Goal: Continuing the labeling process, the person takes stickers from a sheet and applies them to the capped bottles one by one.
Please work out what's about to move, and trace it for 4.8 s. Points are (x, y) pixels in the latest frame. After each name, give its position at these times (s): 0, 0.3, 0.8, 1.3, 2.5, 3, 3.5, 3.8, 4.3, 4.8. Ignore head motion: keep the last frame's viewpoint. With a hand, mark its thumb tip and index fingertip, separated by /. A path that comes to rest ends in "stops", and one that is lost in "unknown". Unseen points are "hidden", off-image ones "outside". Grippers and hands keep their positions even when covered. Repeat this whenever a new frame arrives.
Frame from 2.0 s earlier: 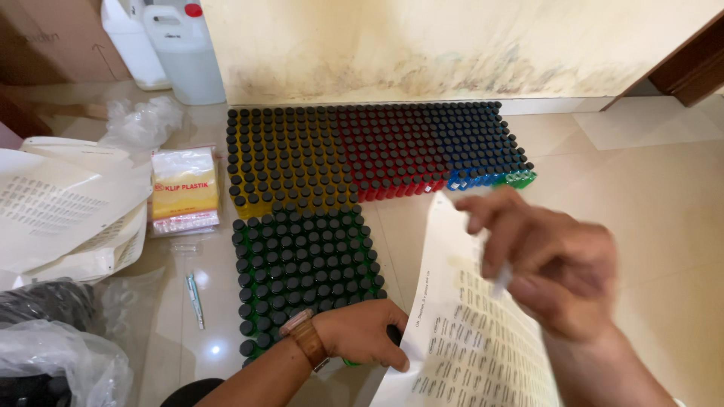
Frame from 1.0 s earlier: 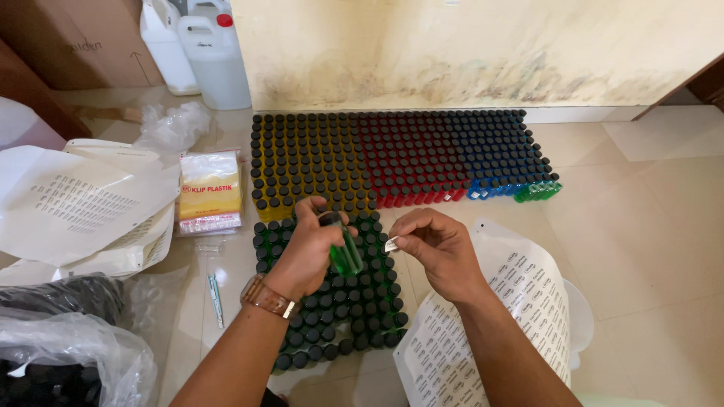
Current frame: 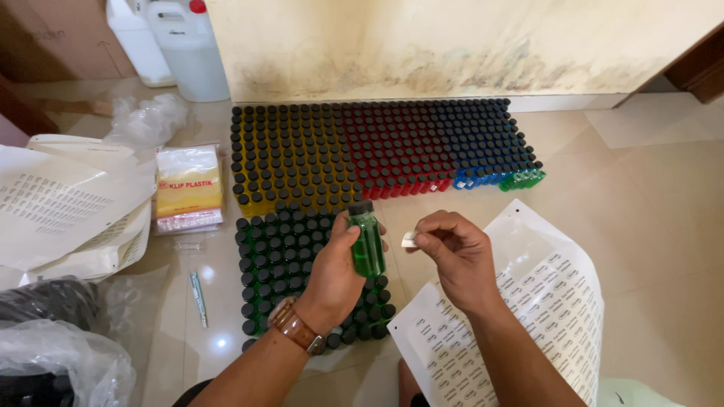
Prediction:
small green bottle with black cap: (366, 240) (380, 245) (390, 234) (372, 225) (371, 223) (371, 223) (370, 219) (357, 212) (368, 218) (367, 218)
small white label sticker: (409, 240) (433, 237) (412, 244) (383, 237) (380, 234) (380, 234) (376, 230) (385, 232) (378, 234) (376, 232)
left hand: (353, 229)/(370, 213) (368, 233)/(381, 216) (378, 224)/(389, 206) (363, 215)/(369, 195) (364, 213)/(366, 190) (364, 214)/(368, 190) (361, 215)/(363, 192) (346, 205)/(349, 185) (360, 210)/(364, 188) (361, 210)/(362, 187)
right hand: (414, 236)/(418, 228) (435, 236)/(436, 230) (411, 244)/(416, 214) (384, 237)/(402, 194) (381, 236)/(403, 194) (382, 236)/(400, 202) (382, 229)/(383, 227) (388, 229)/(392, 227) (378, 232)/(402, 192) (378, 230)/(403, 189)

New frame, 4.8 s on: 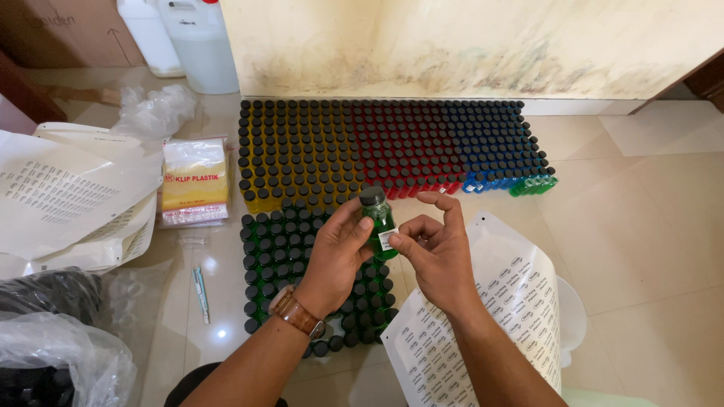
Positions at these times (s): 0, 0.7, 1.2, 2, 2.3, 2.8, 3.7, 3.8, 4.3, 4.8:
small green bottle with black cap: (379, 224) (381, 225) (388, 227) (377, 231) (360, 267) (341, 320) hidden hidden hidden hidden
left hand: (373, 216)/(374, 191) (374, 218)/(378, 193) (391, 237)/(387, 200) (388, 240)/(378, 208) (367, 285)/(367, 254) (333, 332)/(342, 315) (333, 328)/(330, 324) (335, 331)/(330, 323) (353, 326)/(341, 322) (360, 280)/(359, 270)
right hand: (389, 238)/(418, 196) (390, 239)/(424, 198) (396, 238)/(412, 209) (431, 224)/(425, 218) (457, 225)/(452, 218) (473, 233)/(469, 221) (461, 236)/(456, 225) (460, 235)/(455, 225) (457, 235)/(452, 224) (451, 229)/(447, 219)

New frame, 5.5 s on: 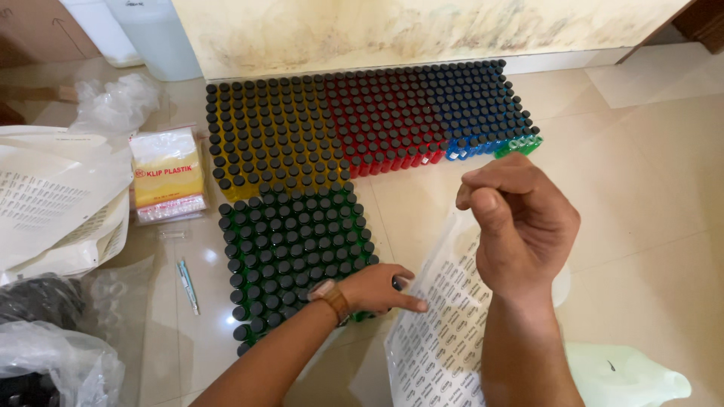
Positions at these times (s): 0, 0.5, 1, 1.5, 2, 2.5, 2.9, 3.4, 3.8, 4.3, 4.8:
white printed sticker sheet: (458, 322) (454, 316) (447, 314) (456, 308) (450, 307) (450, 300) (462, 292) (470, 295) (470, 306) (480, 307) (457, 303)
small green bottle with black cap: (398, 284) (377, 279) (369, 275) (372, 280) (358, 264) (359, 274) (362, 274) (369, 281) (367, 287) (364, 282) (361, 279)
left hand: (425, 306)/(412, 279) (409, 296)/(406, 297) (403, 304)/(398, 276) (399, 297)/(389, 290) (385, 281)/(382, 270) (381, 290)/(377, 283) (385, 284)/(377, 278) (383, 283)/(381, 283) (383, 286)/(382, 287) (392, 302)/(390, 294) (387, 299)/(389, 292)
right hand: (477, 188)/(467, 178) (447, 180)/(450, 176) (421, 263)/(420, 254) (437, 258)/(444, 243) (438, 248)/(458, 218) (495, 188)/(475, 170) (518, 198)/(495, 175) (523, 217)/(501, 180) (477, 245)/(480, 224) (497, 242)/(532, 228) (417, 276)/(401, 246)

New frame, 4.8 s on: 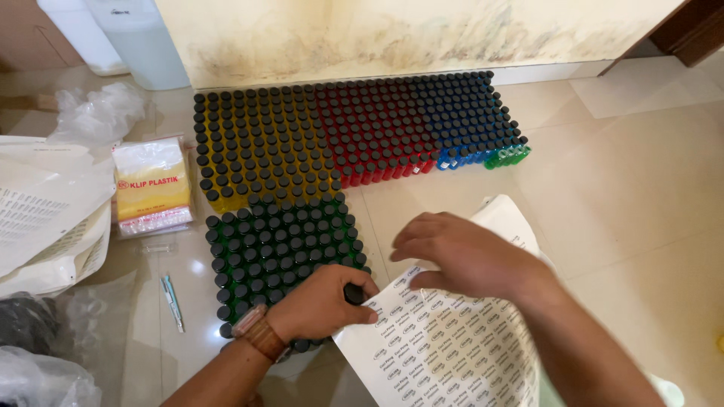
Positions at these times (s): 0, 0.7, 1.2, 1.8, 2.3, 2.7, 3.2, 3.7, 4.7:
small green bottle with black cap: (353, 295) (344, 284) (342, 287) (339, 286) (336, 287) (321, 287) (323, 233) (322, 221) (333, 213)
small white label sticker: hidden hidden hidden (372, 288) (376, 290) (371, 277) (358, 261) (359, 252) (342, 232)
left hand: (380, 315)/(382, 308) (371, 304)/(363, 293) (367, 306)/(357, 292) (370, 309)/(356, 299) (369, 309)/(356, 298) (362, 287)/(352, 279) (331, 228)/(324, 191) (301, 206)/(324, 187) (313, 208)/(324, 189)
right hand: (410, 291)/(394, 260) (397, 270)/(389, 264) (370, 284)/(368, 282) (368, 288)/(371, 285) (369, 291)/(372, 292) (375, 277)/(372, 271) (363, 261)/(361, 258) (359, 248)/(360, 236) (341, 231)/(361, 195)

